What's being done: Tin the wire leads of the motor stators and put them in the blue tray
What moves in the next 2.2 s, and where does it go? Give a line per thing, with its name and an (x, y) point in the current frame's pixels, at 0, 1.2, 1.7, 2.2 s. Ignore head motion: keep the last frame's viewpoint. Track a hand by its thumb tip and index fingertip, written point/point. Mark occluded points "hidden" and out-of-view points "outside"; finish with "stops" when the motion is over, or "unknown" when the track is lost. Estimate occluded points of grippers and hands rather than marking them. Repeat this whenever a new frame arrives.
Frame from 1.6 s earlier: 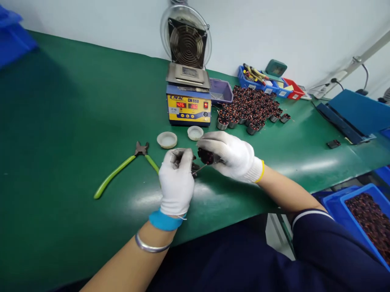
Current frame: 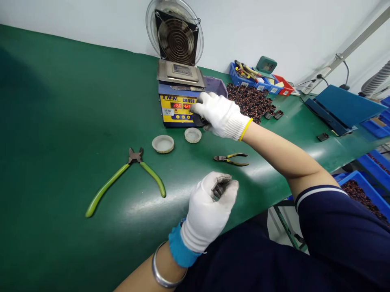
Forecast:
copper-wound motor stator: (200, 118) (195, 41) (186, 41) hidden
left hand: (233, 182)/(230, 181) (224, 168)/(222, 175) (221, 165)/(220, 173) (214, 161)/(207, 159)
right hand: (203, 121)/(194, 111) (188, 30)/(206, 40) (177, 37)/(194, 36) unknown

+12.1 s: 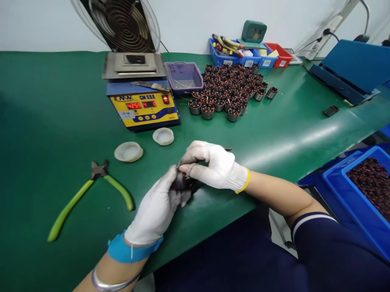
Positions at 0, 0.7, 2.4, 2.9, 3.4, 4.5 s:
copper-wound motor stator: (185, 178) (192, 172) (178, 175) (186, 166) (187, 162) (176, 122)
left hand: (175, 167)/(181, 167) (148, 159)/(160, 175) (192, 177)/(167, 168) (149, 169)/(137, 197) (99, 160)/(125, 175) (191, 184)/(192, 188)
right hand: (180, 166)/(181, 170) (173, 180)/(173, 186) (178, 187)/(164, 161) (187, 167)/(166, 156) (191, 168)/(170, 149) (171, 129)/(158, 117)

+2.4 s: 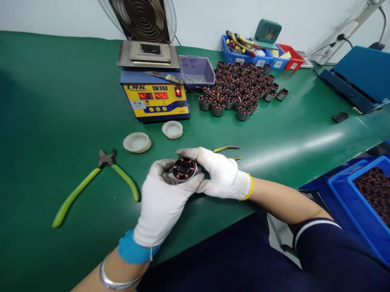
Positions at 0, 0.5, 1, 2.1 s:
copper-wound motor stator: (185, 170) (193, 162) (195, 158) (183, 117)
left hand: (202, 173)/(177, 162) (164, 161)/(150, 189) (116, 147)/(138, 165) (202, 180)/(202, 184)
right hand: (189, 183)/(176, 155) (199, 163)/(179, 149) (202, 164)/(183, 143) (182, 123)/(170, 110)

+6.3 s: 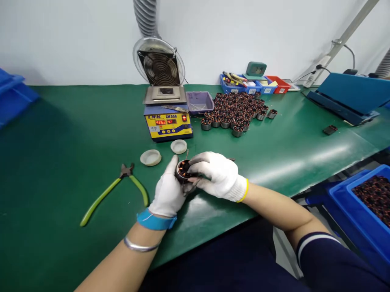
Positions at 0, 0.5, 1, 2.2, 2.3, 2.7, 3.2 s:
copper-wound motor stator: (185, 171) (190, 180) (196, 191) (197, 165) (196, 166) (196, 148) (186, 138)
right hand: (189, 181)/(187, 173) (191, 164)/(189, 160) (181, 179)/(189, 181) (201, 173)/(192, 155) (201, 173)/(192, 155) (198, 158)/(194, 140) (187, 146)/(184, 133)

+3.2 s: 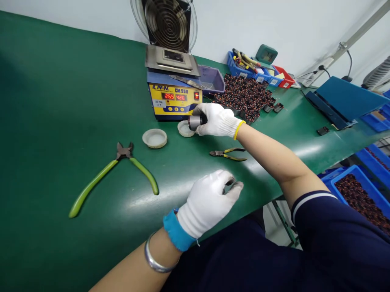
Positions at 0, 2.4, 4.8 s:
copper-wound motor stator: (197, 121) (210, 78) (192, 28)
left hand: (236, 182)/(231, 187) (230, 172)/(222, 156) (229, 179)/(223, 155)
right hand: (199, 131)/(194, 115) (207, 91)/(207, 89) outside/(191, 34)

